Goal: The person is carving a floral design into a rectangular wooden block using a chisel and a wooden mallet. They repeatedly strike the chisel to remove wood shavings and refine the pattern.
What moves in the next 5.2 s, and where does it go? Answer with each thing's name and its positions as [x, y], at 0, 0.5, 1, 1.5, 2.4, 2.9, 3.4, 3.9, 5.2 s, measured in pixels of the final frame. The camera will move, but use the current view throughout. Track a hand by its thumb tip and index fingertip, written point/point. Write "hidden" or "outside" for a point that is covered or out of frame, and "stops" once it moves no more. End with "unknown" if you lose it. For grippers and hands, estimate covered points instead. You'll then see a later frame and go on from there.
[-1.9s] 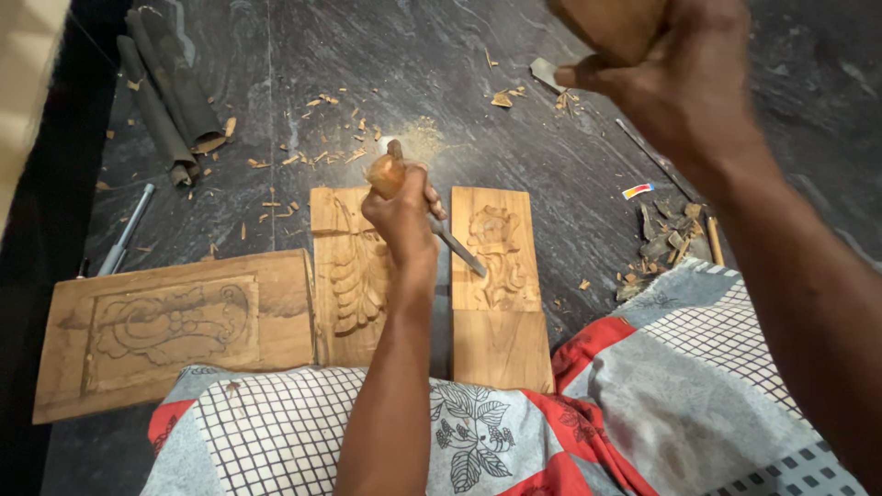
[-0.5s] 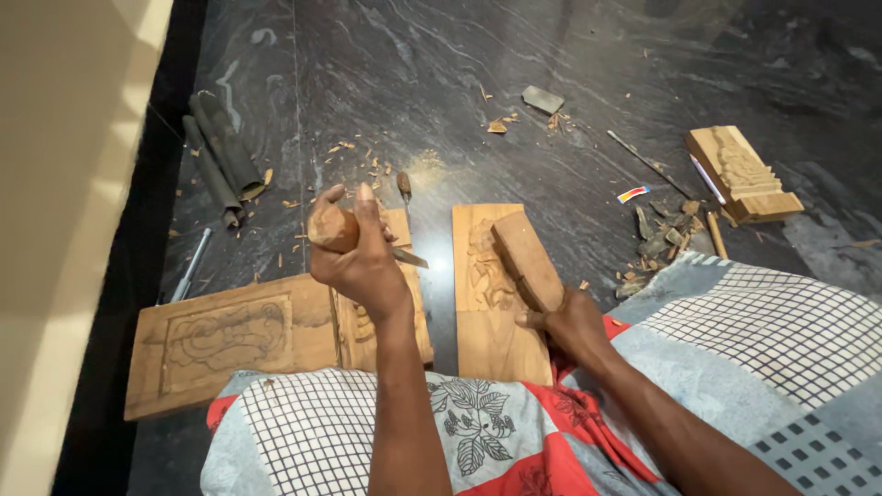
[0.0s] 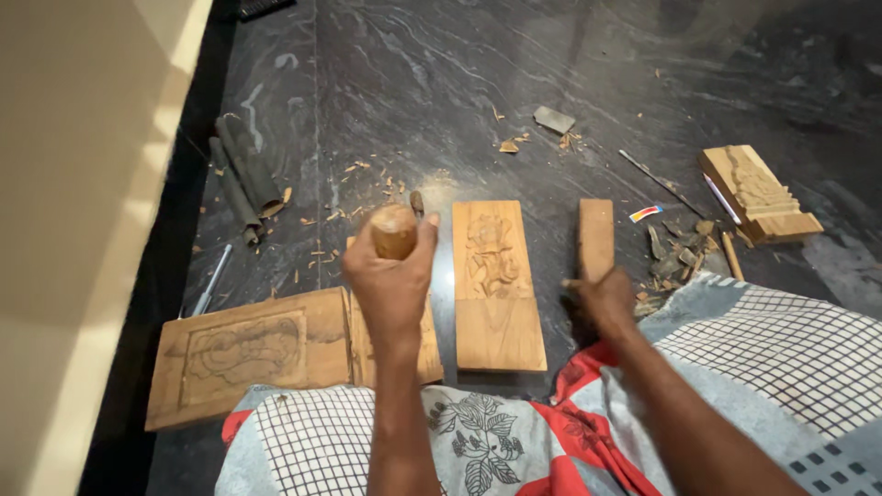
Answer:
wooden-handled flat chisel: [394, 245] [327, 275] [317, 270] [315, 266] [417, 244] [534, 218] [559, 278] [558, 289] [569, 295]
wooden block mallet: [595, 259] [599, 231] [599, 231] [599, 231] [648, 264] [635, 249] [702, 231] [712, 271] [669, 303]
wooden block with floral carving: [496, 285] [492, 277] [517, 232] [510, 263] [459, 306] stops
left hand: [423, 220]/[407, 221] [340, 218]/[324, 217] [327, 217]/[314, 215] [322, 206]/[309, 211] [452, 187]/[412, 168] [585, 198]/[556, 156] [610, 258]/[601, 251] [598, 282]/[600, 271] [614, 299]/[610, 279]
right hand: [564, 280]/[582, 284] [481, 274]/[445, 251] [559, 256]/[520, 191] [480, 294]/[546, 262] [615, 272]/[655, 254] [612, 265]/[642, 263] [692, 275]/[686, 268] [683, 331]/[714, 299] [654, 356]/[679, 311]

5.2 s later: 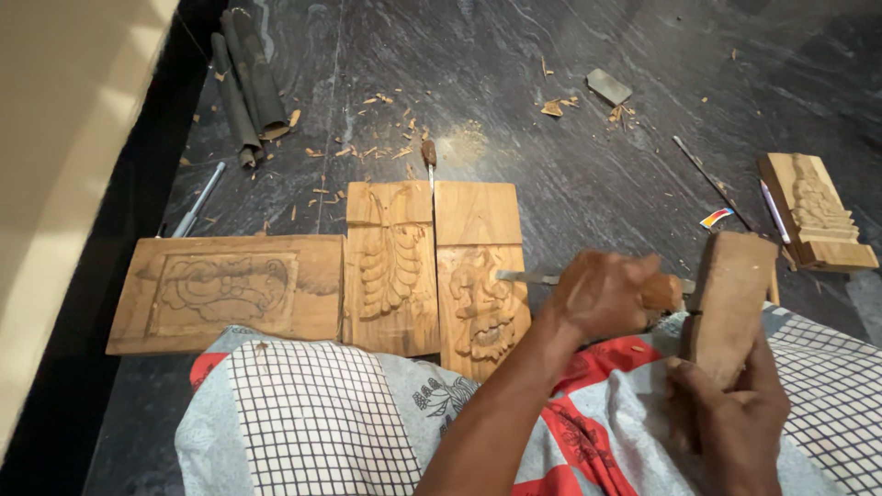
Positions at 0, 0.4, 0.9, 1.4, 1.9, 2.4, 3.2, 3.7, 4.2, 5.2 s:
wooden-handled flat chisel: [599, 285] [598, 283] [589, 279] [610, 275] [594, 264] [580, 225] [586, 260] [604, 278] [590, 270] [593, 275]
wooden block mallet: [725, 320] [770, 323] [730, 323] [725, 321] [727, 307] [799, 202] [730, 234] [755, 251] [700, 267] [732, 286]
left hand: [647, 299]/[649, 277] [636, 291]/[642, 275] [634, 287]/[631, 275] [680, 282]/[654, 267] [649, 264]/[636, 245] [629, 191]/[615, 193] [629, 249]/[626, 244] [664, 271]/[675, 280] [627, 271]/[635, 252] [641, 282]/[646, 277]
right hand: [675, 365]/[714, 324] [694, 354]/[750, 321] [668, 364]/[720, 328] [672, 356]/[711, 325] [674, 354]/[713, 327] [698, 248]/[726, 219] [692, 296]/[725, 247] [716, 304]/[762, 252] [691, 317]/[738, 258] [687, 340]/[741, 281]

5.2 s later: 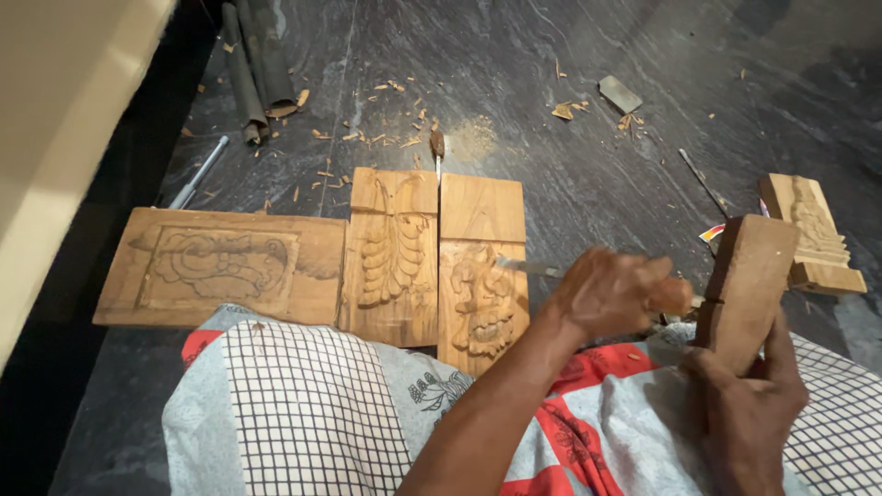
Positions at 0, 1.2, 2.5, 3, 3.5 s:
wooden-handled flat chisel: [601, 281] [622, 281] [359, 251] [361, 262] [395, 250]
wooden block mallet: [741, 303] [714, 316] [578, 264] stops
left hand: [650, 292]/[656, 287] [679, 290]/[675, 283] [413, 256]/[413, 231] [372, 280]/[360, 219] [305, 300]/[296, 278]
right hand: [691, 353]/[748, 299] [671, 353]/[697, 318] [778, 305]/[785, 311] unknown

